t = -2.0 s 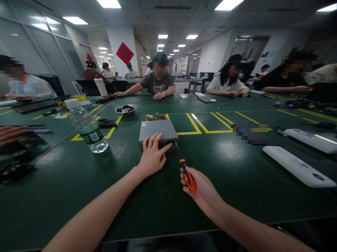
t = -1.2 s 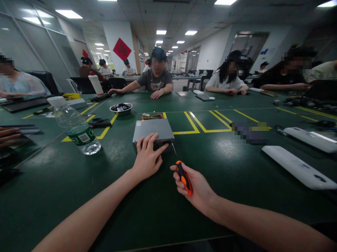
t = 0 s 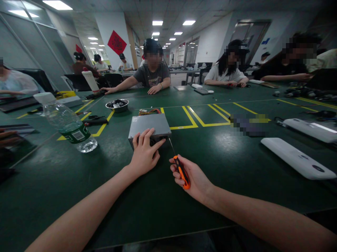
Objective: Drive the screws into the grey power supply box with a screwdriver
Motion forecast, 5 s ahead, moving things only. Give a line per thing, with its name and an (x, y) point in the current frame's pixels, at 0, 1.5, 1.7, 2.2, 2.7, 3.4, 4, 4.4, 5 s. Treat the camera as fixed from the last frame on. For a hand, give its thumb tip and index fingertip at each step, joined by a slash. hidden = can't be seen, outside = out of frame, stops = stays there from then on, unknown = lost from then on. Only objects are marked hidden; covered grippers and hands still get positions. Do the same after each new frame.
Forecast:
left hand: (157, 151)/(165, 140) (164, 153)/(167, 139) stops

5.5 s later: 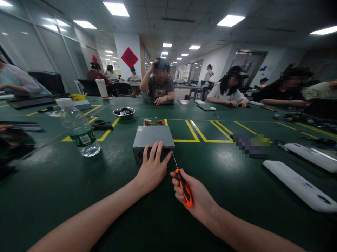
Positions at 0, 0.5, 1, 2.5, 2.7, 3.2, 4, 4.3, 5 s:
left hand: (166, 166)/(172, 152) (166, 166)/(172, 152) (166, 166)/(172, 152) (166, 166)/(172, 152) (166, 166)/(172, 152) (164, 167)/(172, 155) (164, 166)/(165, 159) (164, 166)/(167, 155) (164, 166)/(169, 152)
right hand: (180, 170)/(173, 174) (180, 171)/(174, 176) (182, 171)/(177, 176) (183, 168)/(179, 176) (182, 168)/(178, 175) (183, 170)/(180, 179) (182, 169)/(179, 177) (179, 173)/(180, 177) (178, 173)/(177, 178)

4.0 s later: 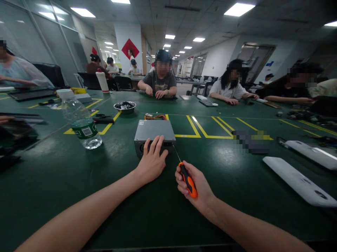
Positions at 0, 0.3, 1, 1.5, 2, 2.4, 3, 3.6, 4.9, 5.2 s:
left hand: (164, 159)/(166, 153) (165, 159)/(168, 148) (165, 159)/(170, 146) (165, 160)/(170, 146) (165, 160)/(170, 146) (166, 160)/(173, 146) stops
right hand: (183, 162)/(179, 170) (179, 165)/(180, 170) (178, 166)/(177, 171) (177, 167)/(178, 170) (178, 167)/(178, 170) (180, 165)/(174, 168) stops

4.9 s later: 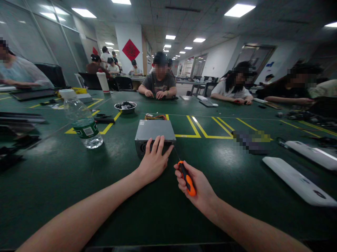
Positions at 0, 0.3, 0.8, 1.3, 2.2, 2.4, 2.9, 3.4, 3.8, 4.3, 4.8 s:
orange and black screwdriver: (185, 174) (186, 175) (185, 175) (185, 175) (183, 176) (182, 177) (176, 178) (174, 177) (174, 176) (173, 176) (169, 176)
left hand: (167, 159)/(173, 146) (167, 159)/(173, 145) (168, 159)/(173, 146) (168, 159)/(173, 146) (167, 159)/(173, 146) (165, 159)/(174, 146) (157, 151)/(162, 140) stops
right hand: (183, 162)/(176, 167) (181, 163)/(179, 167) (180, 164)/(179, 168) (180, 164)/(177, 168) (180, 164)/(176, 170) (178, 164)/(174, 171) (171, 166)/(168, 173) (170, 164)/(167, 172) (170, 164)/(166, 171) (170, 165)/(168, 170) (165, 168)/(168, 171)

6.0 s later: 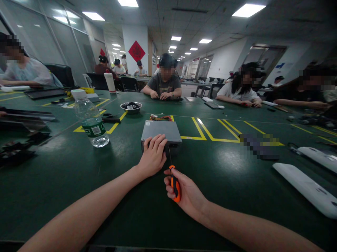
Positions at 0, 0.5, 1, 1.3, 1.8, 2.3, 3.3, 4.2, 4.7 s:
left hand: (164, 153)/(168, 141) (164, 153)/(168, 141) (164, 153)/(169, 141) (164, 153)/(168, 141) (164, 152)/(168, 141) (164, 152)/(168, 141) (164, 152)/(168, 141) (165, 146)/(166, 141) (165, 146)/(166, 141)

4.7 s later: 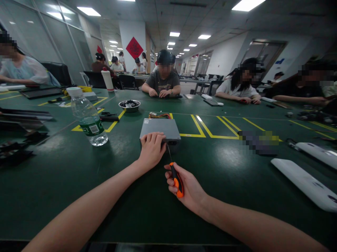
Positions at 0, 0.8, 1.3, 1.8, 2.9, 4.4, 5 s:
orange and black screwdriver: (175, 176) (176, 176) (175, 176) (176, 176) (186, 178) stops
right hand: (173, 164)/(168, 168) (172, 165)/(171, 170) (169, 168)/(171, 170) (170, 167)/(172, 170) (185, 166)/(179, 170) (184, 168)/(185, 171) (183, 167)/(183, 170)

